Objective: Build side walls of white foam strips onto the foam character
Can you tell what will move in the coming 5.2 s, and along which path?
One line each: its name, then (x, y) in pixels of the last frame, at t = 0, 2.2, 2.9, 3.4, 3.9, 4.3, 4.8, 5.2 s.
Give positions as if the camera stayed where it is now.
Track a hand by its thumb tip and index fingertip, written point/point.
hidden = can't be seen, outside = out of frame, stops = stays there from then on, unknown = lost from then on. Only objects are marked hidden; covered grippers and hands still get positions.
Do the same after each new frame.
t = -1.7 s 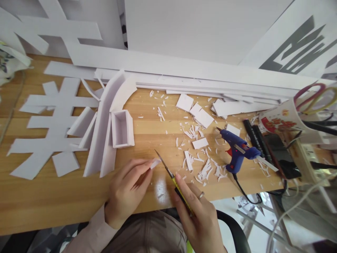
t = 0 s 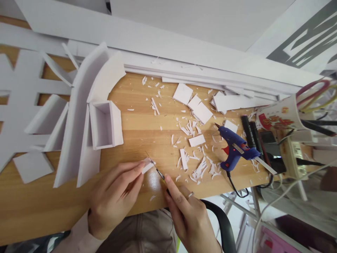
yellow utility knife: (164, 180) hidden outside (230, 234) outside (178, 221) (187, 188) (186, 192)
small white foam strip: (147, 167) hidden outside outside hidden hidden hidden (11, 243)
small white foam rectangle: hidden hidden (124, 173) (153, 140) stops

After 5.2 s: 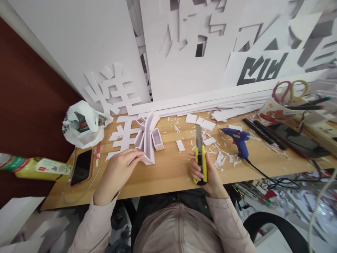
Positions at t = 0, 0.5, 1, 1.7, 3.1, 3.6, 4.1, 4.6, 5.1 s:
yellow utility knife: (200, 156) (199, 157) (197, 158) (172, 172) (197, 154) (209, 155) (217, 157) stops
small white foam strip: (145, 159) (143, 160) (146, 161) (135, 172) (167, 160) (153, 153) (142, 160) stops
left hand: (143, 155)/(146, 156) (142, 156)/(148, 157) (144, 159)/(149, 151) (139, 170)/(140, 172) (162, 165)/(167, 167) (146, 152)/(144, 150) (144, 159)/(147, 159) (144, 157)/(148, 156) (142, 156)/(147, 155)
right hand: (205, 152)/(190, 155) (203, 152)/(189, 155) (200, 151)/(188, 156) (174, 179)/(172, 176) (199, 159)/(194, 152) (216, 152)/(198, 155) (224, 149)/(208, 154) (222, 151)/(209, 156) (221, 150)/(208, 155)

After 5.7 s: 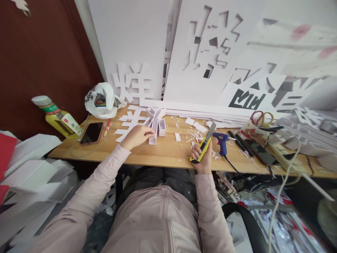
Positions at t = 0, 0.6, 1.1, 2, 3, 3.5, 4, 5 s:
yellow utility knife: (205, 143) (204, 144) (204, 145) (205, 144) (206, 143) (205, 143) (205, 143) (183, 138)
small white foam strip: (153, 136) (153, 137) (153, 137) (150, 120) (152, 139) stops
left hand: (152, 134)/(155, 135) (153, 137)/(158, 134) (153, 137)/(158, 133) (147, 123)/(145, 119) (153, 137)/(153, 139) (152, 138)/(153, 141) (151, 139)/(154, 137) (152, 139)/(156, 134)
right hand: (209, 139)/(200, 142) (209, 139)/(200, 142) (209, 139)/(200, 142) (209, 139)/(200, 142) (209, 139)/(200, 142) (209, 139)/(200, 142) (209, 139)/(200, 141) (181, 144)/(184, 141)

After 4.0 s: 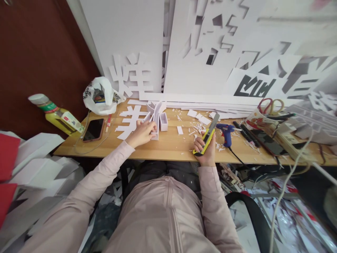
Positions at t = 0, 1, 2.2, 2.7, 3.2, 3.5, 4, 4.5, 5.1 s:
yellow utility knife: (209, 135) (186, 131) (198, 127) stops
blue hot glue gun: (226, 131) (226, 131) (239, 120) (231, 127) (239, 145) (243, 144) (246, 142) stops
small white foam strip: (154, 133) (154, 134) hidden (186, 131) (194, 148) hidden hidden hidden hidden
right hand: (213, 131)/(203, 134) (184, 137)/(187, 135) (234, 119)/(226, 126) (234, 121)/(221, 132) (231, 135)/(230, 148) (234, 137)/(236, 151) (240, 135)/(238, 147) (243, 132)/(235, 144) (243, 133)/(235, 146)

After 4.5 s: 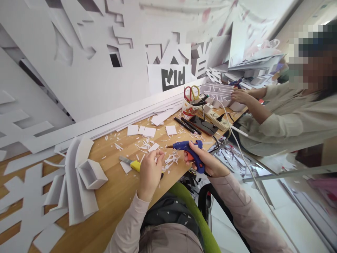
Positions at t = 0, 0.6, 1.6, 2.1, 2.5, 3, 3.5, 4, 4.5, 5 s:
blue hot glue gun: (190, 150) (189, 152) (195, 149) (206, 140) (203, 142) (183, 159) (173, 173) (170, 189) (168, 192) (167, 193)
small white foam strip: hidden hidden hidden hidden hidden (129, 206) (126, 201) (138, 195) stops
left hand: (161, 154)/(163, 155) (160, 151)/(161, 154) (162, 152)/(162, 155) (165, 149)/(165, 149) (146, 149)/(150, 153) (127, 192)/(129, 193) (120, 195)/(117, 200) (131, 203)/(134, 202) (130, 204)/(136, 197) (132, 203)/(134, 206)
right hand: (185, 140)/(184, 156) (185, 143)/(185, 159) (189, 141)/(190, 153) (199, 135)/(199, 142) (197, 142)/(194, 147) (180, 163)/(178, 171) (169, 177)/(172, 189) (170, 189)/(169, 203) (165, 195)/(168, 205) (165, 194)/(168, 202)

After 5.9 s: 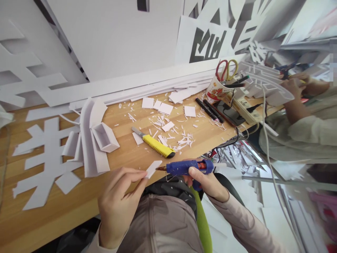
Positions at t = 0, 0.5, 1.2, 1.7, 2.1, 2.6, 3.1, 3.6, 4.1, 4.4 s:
blue hot glue gun: (189, 169) (191, 166) (194, 164) (175, 162) (171, 163) (167, 165) (167, 166) (166, 168) stops
small white foam strip: (153, 169) (151, 170) (149, 170) (122, 169) (117, 171) (107, 172) (105, 172) (109, 174) (107, 174) (102, 176)
left hand: (143, 174)/(147, 178) (140, 176)/(143, 180) (138, 174)/(141, 175) (115, 174)/(111, 173) (109, 174)/(106, 173) (99, 176)/(99, 174) (97, 177)/(98, 174) (101, 180)/(101, 179) (98, 180)/(99, 177) (93, 181)/(94, 176)
right hand: (188, 168)/(186, 179) (189, 165)/(189, 177) (196, 163)/(183, 170) (181, 156)/(170, 178) (177, 156)/(165, 177) (171, 158)/(162, 180) (170, 162)/(157, 178) (168, 163)/(162, 186) (170, 164)/(164, 183) (166, 164)/(162, 185)

